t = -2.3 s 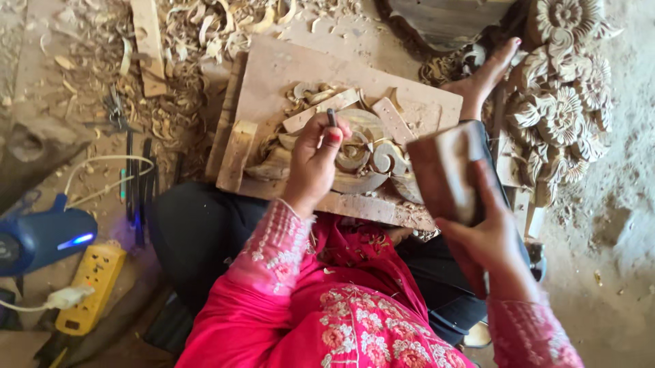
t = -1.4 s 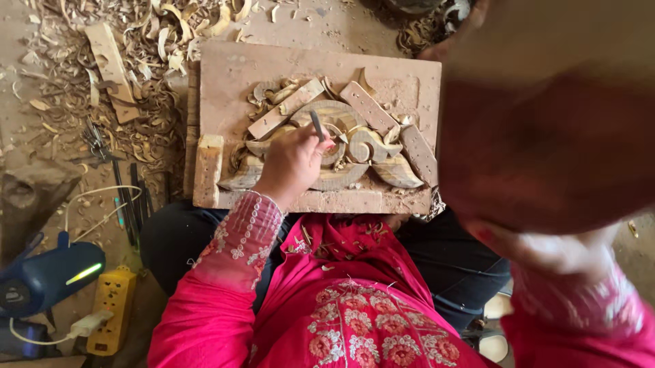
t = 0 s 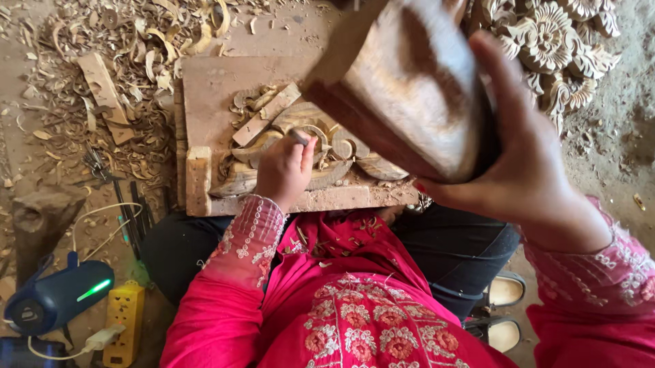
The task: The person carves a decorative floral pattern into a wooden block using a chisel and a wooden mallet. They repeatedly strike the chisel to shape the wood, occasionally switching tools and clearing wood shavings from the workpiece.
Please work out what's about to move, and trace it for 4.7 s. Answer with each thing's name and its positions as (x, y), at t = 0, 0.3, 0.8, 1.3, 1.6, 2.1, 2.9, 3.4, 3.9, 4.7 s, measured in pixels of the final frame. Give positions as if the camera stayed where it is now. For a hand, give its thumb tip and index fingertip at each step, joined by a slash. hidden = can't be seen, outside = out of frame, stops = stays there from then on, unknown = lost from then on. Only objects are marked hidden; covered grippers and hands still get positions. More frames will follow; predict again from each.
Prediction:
wooden mallet: (404, 92) (369, 87) (372, 80) (415, 93) (446, 86) (370, 123) (431, 105) (426, 99) (441, 115) (462, 164)
dark metal chisel: (302, 138) (308, 169) (318, 221) (273, 128) (304, 132) (294, 142) (278, 157) (232, 154) (281, 139) hidden
left hand: (313, 141)/(305, 140) (313, 139)/(306, 140) (317, 166)/(315, 171) (295, 141)/(292, 140) (305, 143)/(304, 141) (286, 148)/(289, 150) (293, 149)/(294, 150) (268, 146)/(268, 146) (298, 141)/(296, 140) (301, 146)/(308, 139)
right hand: (421, 182)/(488, 45) (391, 115)/(397, 58) (396, 138)/(426, 51) (423, 160)/(480, 78) (411, 145)/(523, 57) (403, 152)/(410, 103) (415, 168)/(532, 80) (426, 160)/(490, 91) (435, 171)/(507, 108) (443, 224)/(512, 126)

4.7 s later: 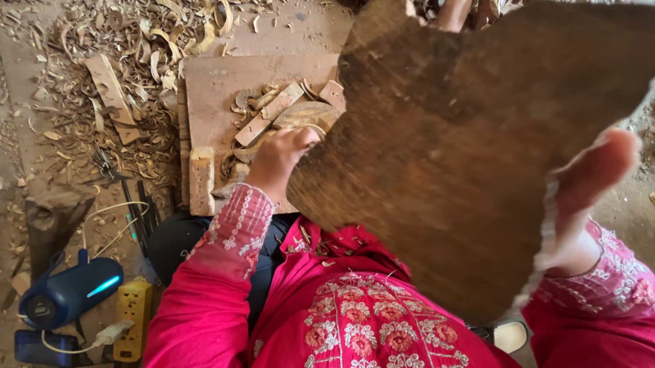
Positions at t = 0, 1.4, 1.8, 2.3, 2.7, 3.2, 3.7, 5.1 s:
wooden mallet: (461, 153) (431, 146) (451, 99) (410, 124) (396, 176) (431, 167) (446, 156) (402, 174)
dark metal chisel: hidden (285, 121) (322, 124) (240, 120) (120, 188) hidden hidden hidden
left hand: (305, 141)/(312, 133) (305, 131)/(298, 123) (323, 133)/(318, 124) (255, 105)/(258, 107) (148, 179)/(149, 173) (140, 252)/(142, 250) (180, 235)/(177, 233) (267, 158)/(260, 158)
right hand: (444, 216)/(511, 112) (428, 200)/(472, 125) (423, 193)/(508, 65) (407, 180)/(440, 83) (400, 220)/(434, 156) (426, 211)/(462, 154) (442, 198)/(474, 143) (404, 219)/(435, 153)

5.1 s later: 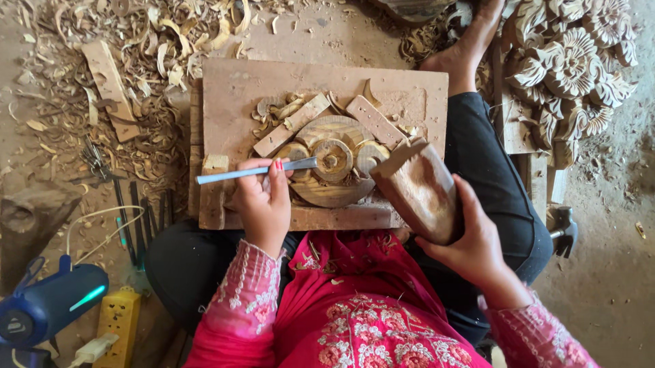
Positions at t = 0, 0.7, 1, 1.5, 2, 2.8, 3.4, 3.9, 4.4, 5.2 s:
wooden mallet: (420, 192) (267, 117) (241, 116) (248, 116) (338, 91) (285, 137) (253, 156) (324, 99) (330, 58) (448, 203)
flat steel chisel: (258, 171) (304, 164) (287, 165) (288, 163) (270, 154) hidden hidden (313, 153) (302, 126) (273, 199)
left hand: (280, 166)/(272, 164) (293, 161)/(288, 157) (288, 162)/(284, 159) (294, 162)/(296, 164) (296, 153)/(290, 152) (306, 174)/(297, 169) (323, 184)/(324, 174) (301, 144)/(298, 154) (311, 129)/(307, 128) (290, 193)/(289, 179)
right hand: (418, 238)/(456, 174) (299, 130)/(233, 94) (260, 129)/(159, 118) (275, 128)/(183, 116) (377, 132)/(378, 49) (328, 143)/(260, 141) (281, 170)/(214, 158) (381, 118)/(370, 66) (367, 77)/(329, 17) (443, 250)/(486, 192)

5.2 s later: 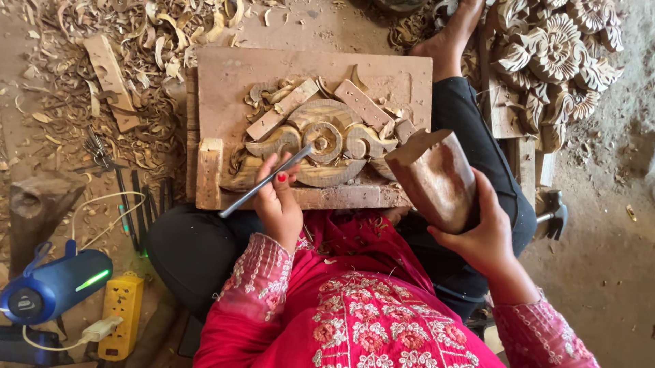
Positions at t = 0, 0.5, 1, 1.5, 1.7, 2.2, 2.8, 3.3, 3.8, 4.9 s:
wooden mallet: (435, 182) (423, 198) (338, 258) (472, 207) (469, 207) (445, 221) (535, 189) (542, 129) (446, 93) (424, 185)
flat steel chisel: (266, 181) (312, 203) (346, 200) (382, 197) (368, 186) (378, 172) (389, 154) (362, 142) (358, 104) hidden
left hand: (283, 174)/(281, 162) (316, 194)/(315, 192) (303, 150)/(297, 143) (406, 223)/(401, 208) (395, 209)/(384, 202) (372, 184)/(366, 188) (413, 162)/(400, 162) (434, 152)/(411, 148) (382, 79)/(382, 86) (106, 270)/(98, 248)
right hand: (431, 227)/(471, 170) (425, 246)/(459, 188) (383, 290)/(366, 267) (453, 250)/(509, 206) (451, 257)/(516, 209) (438, 277)/(495, 227) (476, 246)/(572, 188) (497, 189)/(606, 118) (451, 150)/(482, 55) (420, 228)/(453, 171)

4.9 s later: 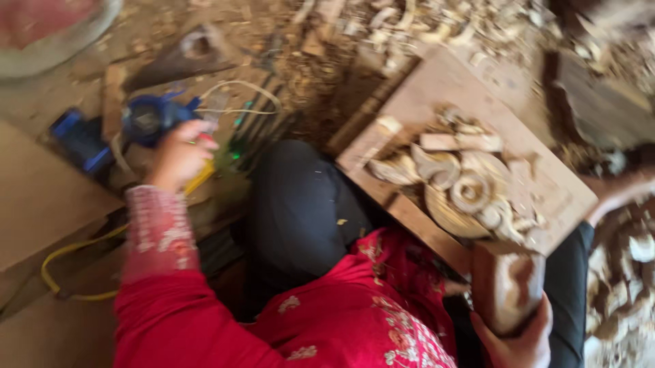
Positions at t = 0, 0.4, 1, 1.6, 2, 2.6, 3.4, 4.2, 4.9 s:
wooden mallet: (507, 286) (513, 287) (498, 280) (505, 271) (496, 269) (492, 270) outside outside outside
long black chisel: hidden hidden hidden (222, 154) (487, 123) (516, 126) (519, 139) (517, 150) (512, 147)
left hand: (204, 150)/(214, 129) (253, 157)/(251, 146) (235, 149)/(230, 147) (250, 189)/(255, 190) (495, 144)/(495, 139) (504, 148)/(501, 144) (501, 161)/(498, 152) (487, 165)/(506, 154) (487, 168)/(485, 158)
right hand: (476, 317)/(544, 295) (481, 316)/(544, 292) (470, 311)/(536, 289) (476, 302)/(542, 279) (469, 302)/(536, 282) (469, 303)/(531, 281) outside outside (628, 191)/outside

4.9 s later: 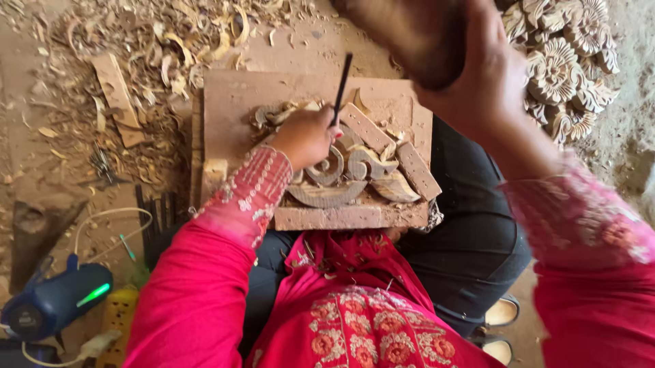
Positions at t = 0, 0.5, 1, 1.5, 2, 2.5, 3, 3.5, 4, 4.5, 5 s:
wooden mallet: (414, 36) (409, 199) (401, 211) (401, 212) (342, 330) (355, 318) outside (349, 337) (351, 299) (343, 289) (440, 232)
long black chisel: (340, 97) (278, 206) (317, 231) (329, 232) (325, 234) (320, 227) (314, 225) (313, 219) (314, 215) (314, 206) hidden
left hand: (335, 128)/(330, 121) (314, 221)/(302, 216) (330, 214)/(323, 208) (337, 210)/(331, 208) (330, 210)/(330, 210) (328, 205)/(331, 203) (330, 196)/(327, 195) (321, 191)/(327, 191) (325, 192)/(326, 192) (320, 189)/(325, 189) (292, 179)/(296, 170)
right hand: (418, 80)/(440, 6) (412, 245)/(443, 185) (406, 255)/(433, 199) (408, 256)/(434, 200) (390, 355)/(374, 326) (388, 355)/(359, 334) (395, 356)/(355, 348) (385, 360)/(352, 344) (378, 348)/(348, 354) (372, 326)/(331, 330) (445, 276)/(457, 235)

